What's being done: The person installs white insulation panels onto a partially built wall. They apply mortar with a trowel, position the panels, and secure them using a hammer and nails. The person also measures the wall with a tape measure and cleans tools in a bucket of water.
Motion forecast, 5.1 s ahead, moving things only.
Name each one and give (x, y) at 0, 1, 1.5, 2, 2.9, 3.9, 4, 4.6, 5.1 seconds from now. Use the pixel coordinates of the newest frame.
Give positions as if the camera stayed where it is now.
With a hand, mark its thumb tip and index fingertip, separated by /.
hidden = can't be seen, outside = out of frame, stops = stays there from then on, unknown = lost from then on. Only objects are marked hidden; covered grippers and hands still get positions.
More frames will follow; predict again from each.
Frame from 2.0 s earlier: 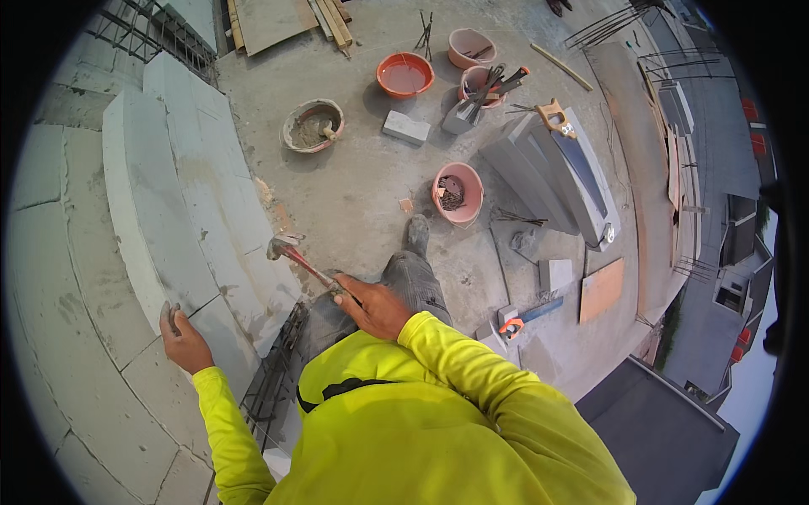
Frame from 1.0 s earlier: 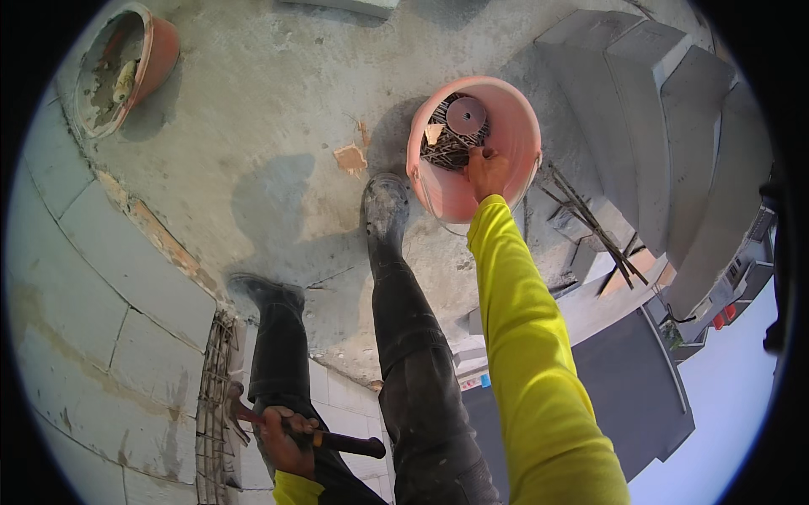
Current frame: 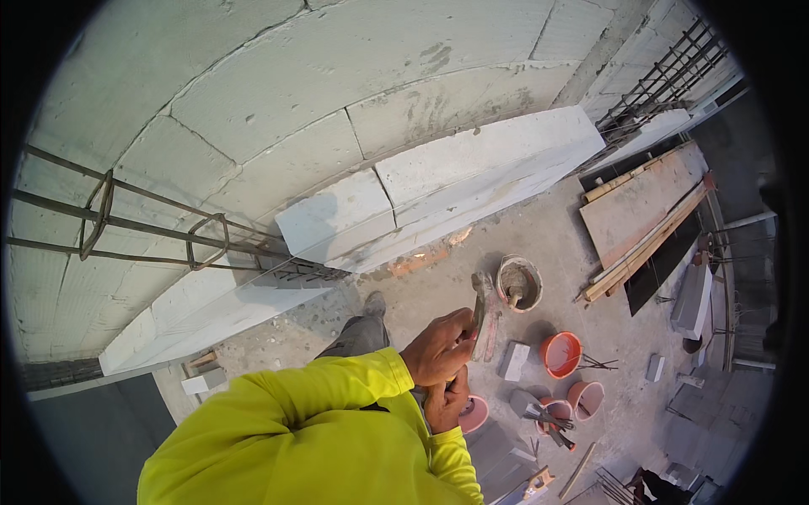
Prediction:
claw hammer with red shaft: (478, 316) (475, 202) (481, 183) (463, 198) (460, 203) (464, 198) (471, 194) (457, 200) (456, 200)
left hand: (472, 344)/(465, 340) (407, 169)/(411, 167) unknown
right hand: (433, 371)/(441, 366) (465, 233)/(477, 217) (467, 216)/(485, 190) (463, 222)/(476, 197) (459, 226)/(470, 200) (462, 220)/(473, 190) (466, 217)/(478, 189) (456, 220)/(465, 191) (452, 225)/(464, 196)

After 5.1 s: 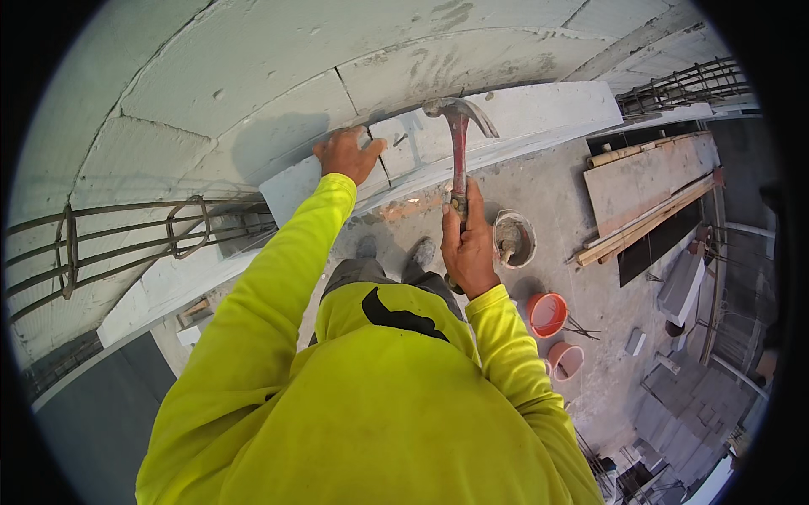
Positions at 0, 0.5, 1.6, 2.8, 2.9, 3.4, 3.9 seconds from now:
claw hammer with red shaft: (459, 179) (459, 179) (438, 181) (479, 302) (478, 300) (486, 316) (459, 338)
left hand: (381, 143)/(358, 130) (381, 142)/(358, 128) (379, 141)/(363, 132) (393, 162)/(397, 125) (413, 164)/(424, 127) (400, 146)/(416, 117) (365, 228)/(371, 198)
right hand: (451, 207)/(468, 174) (445, 216)/(462, 185) (429, 220)/(448, 183) (466, 327)/(479, 316) (464, 326)/(478, 314) (473, 333)/(481, 326) (446, 353)/(454, 346)

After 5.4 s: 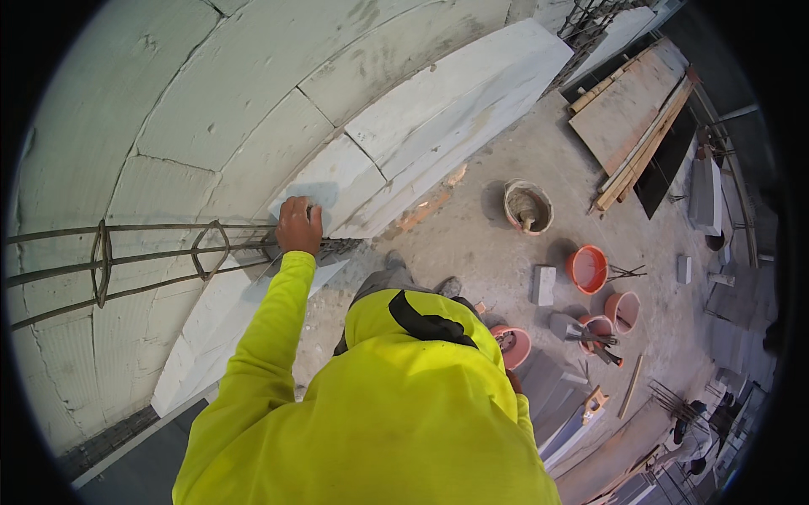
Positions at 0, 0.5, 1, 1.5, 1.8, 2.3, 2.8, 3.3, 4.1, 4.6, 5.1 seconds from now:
claw hammer with red shaft: hidden hidden (513, 329) hidden hidden hidden (508, 346) (497, 332) (510, 298) (509, 294) (508, 290)
left hand: (317, 209)/(308, 203) (340, 261)/(335, 255) (311, 244)/(310, 241) (290, 236)/(295, 233) (281, 238)/(289, 234) (281, 236)/(288, 232) (327, 266)/(332, 267) (352, 250)/(348, 252) (351, 288)/(347, 290) (384, 319)/(379, 321) (408, 271)/(405, 271)
right hand: (492, 372)/(497, 372) (498, 367)/(505, 364) (505, 350)/(511, 345) (506, 338)/(509, 328) (505, 333)/(507, 328) (506, 333)/(508, 337) (500, 365)/(502, 364) (498, 343)/(497, 340) (506, 302)/(512, 303) (522, 231)/(530, 228) (530, 257)/(533, 249)

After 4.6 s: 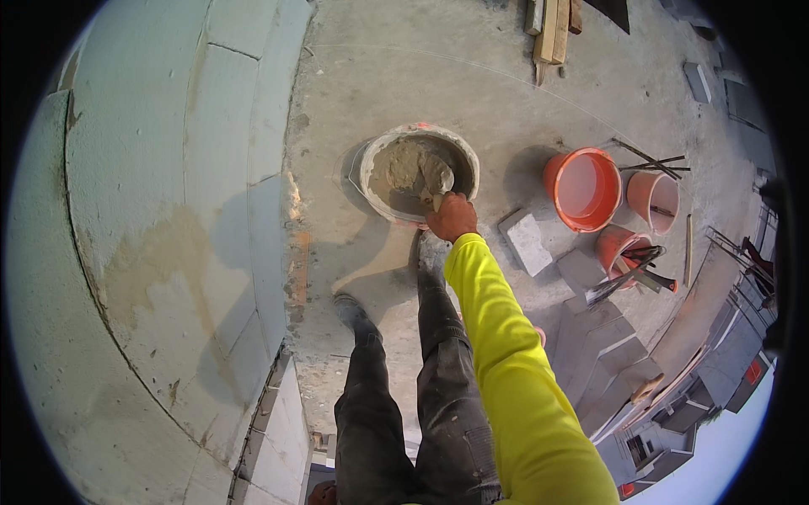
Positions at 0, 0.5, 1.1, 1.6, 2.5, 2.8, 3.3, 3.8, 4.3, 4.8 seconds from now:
trowel with wooden handle: (439, 187) (451, 206) (458, 186) (419, 189) outside outside outside outside outside outside
left hand: (332, 488)/(332, 483) (314, 439)/(314, 429) (327, 428)/(328, 419) (338, 446)/(339, 437) (330, 473)/(329, 461) (332, 465)/(332, 457) (363, 451)/(367, 449) (341, 458)/(343, 454) (342, 461)/(343, 457) (330, 463)/(332, 458)
right hand: (438, 217)/(450, 196) (477, 248)/(475, 228) (468, 225)/(473, 203) (424, 222)/(430, 213) outside outside outside outside outside outside

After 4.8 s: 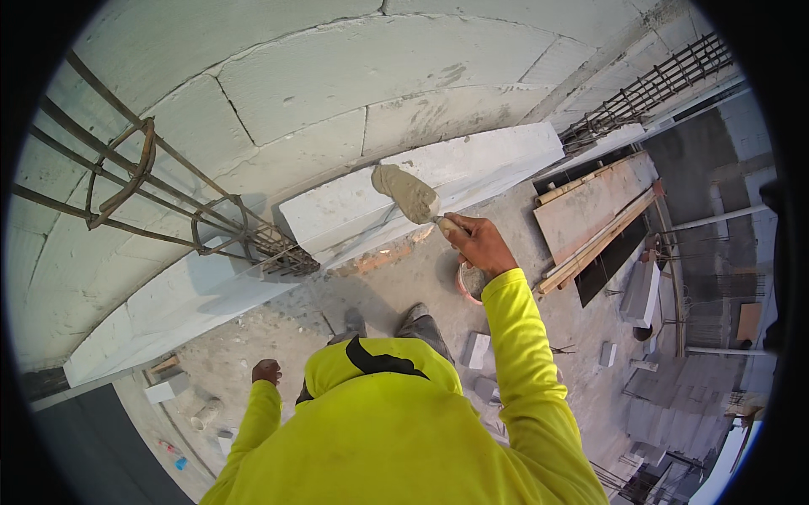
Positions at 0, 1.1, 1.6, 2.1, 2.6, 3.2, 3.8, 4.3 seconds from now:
trowel with wooden handle: (422, 207) (423, 190) (494, 196) (468, 409) (538, 367) (533, 275) (511, 296) (590, 285)
orange water basin: (516, 342) (516, 342) (516, 342) (516, 342) (516, 342) (516, 342) (535, 335) (533, 290)
left hand: (273, 361)/(274, 360) (272, 348)/(273, 346) (268, 344)/(269, 341) (273, 308)/(272, 308) (436, 264)/(429, 263) (533, 297)/(527, 301) (518, 321)/(515, 320) (580, 322)/(570, 319)
right hand: (455, 227)/(452, 217) (440, 211)/(440, 205) (498, 222)/(497, 218) (457, 415)/(457, 422) (530, 381)/(528, 385) (535, 337)/(536, 340) (546, 339)/(543, 347) (595, 304)/(589, 297)

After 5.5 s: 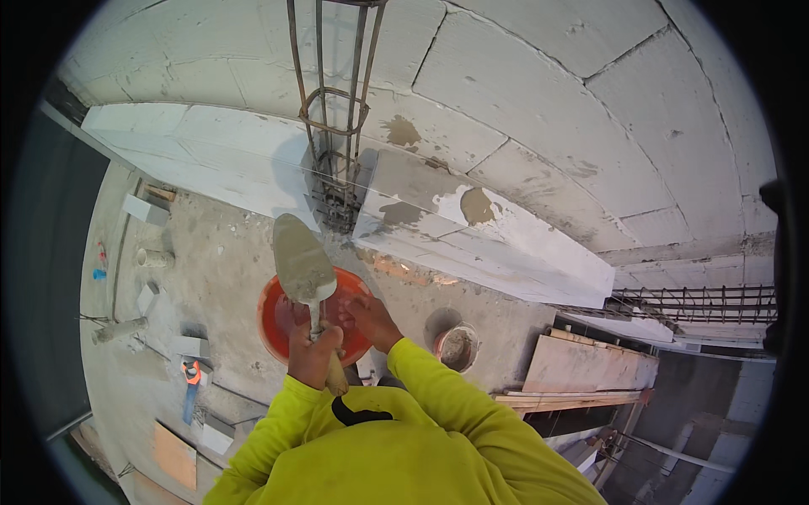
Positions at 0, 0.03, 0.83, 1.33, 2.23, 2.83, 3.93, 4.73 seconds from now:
trowel with wooden handle: (310, 288) (310, 289) (348, 286) (489, 367) (353, 448) (389, 464) outside outside
orange water basin: (316, 318) (321, 317) (344, 308) (476, 376) (473, 431) (465, 440) hidden hidden
left hand: (337, 330)/(337, 337) (336, 330)/(335, 337) (365, 322)/(364, 329) (477, 371)/(469, 373) (468, 442)/(464, 438) (466, 423)/(466, 414) (565, 409)/(562, 405) (571, 447)/(568, 443)
right hand: (364, 285)/(355, 286) (346, 296)/(339, 298) (378, 335)/(379, 312) (454, 412)/(466, 399) (354, 438)/(345, 440) (390, 455)/(383, 457) outside outside

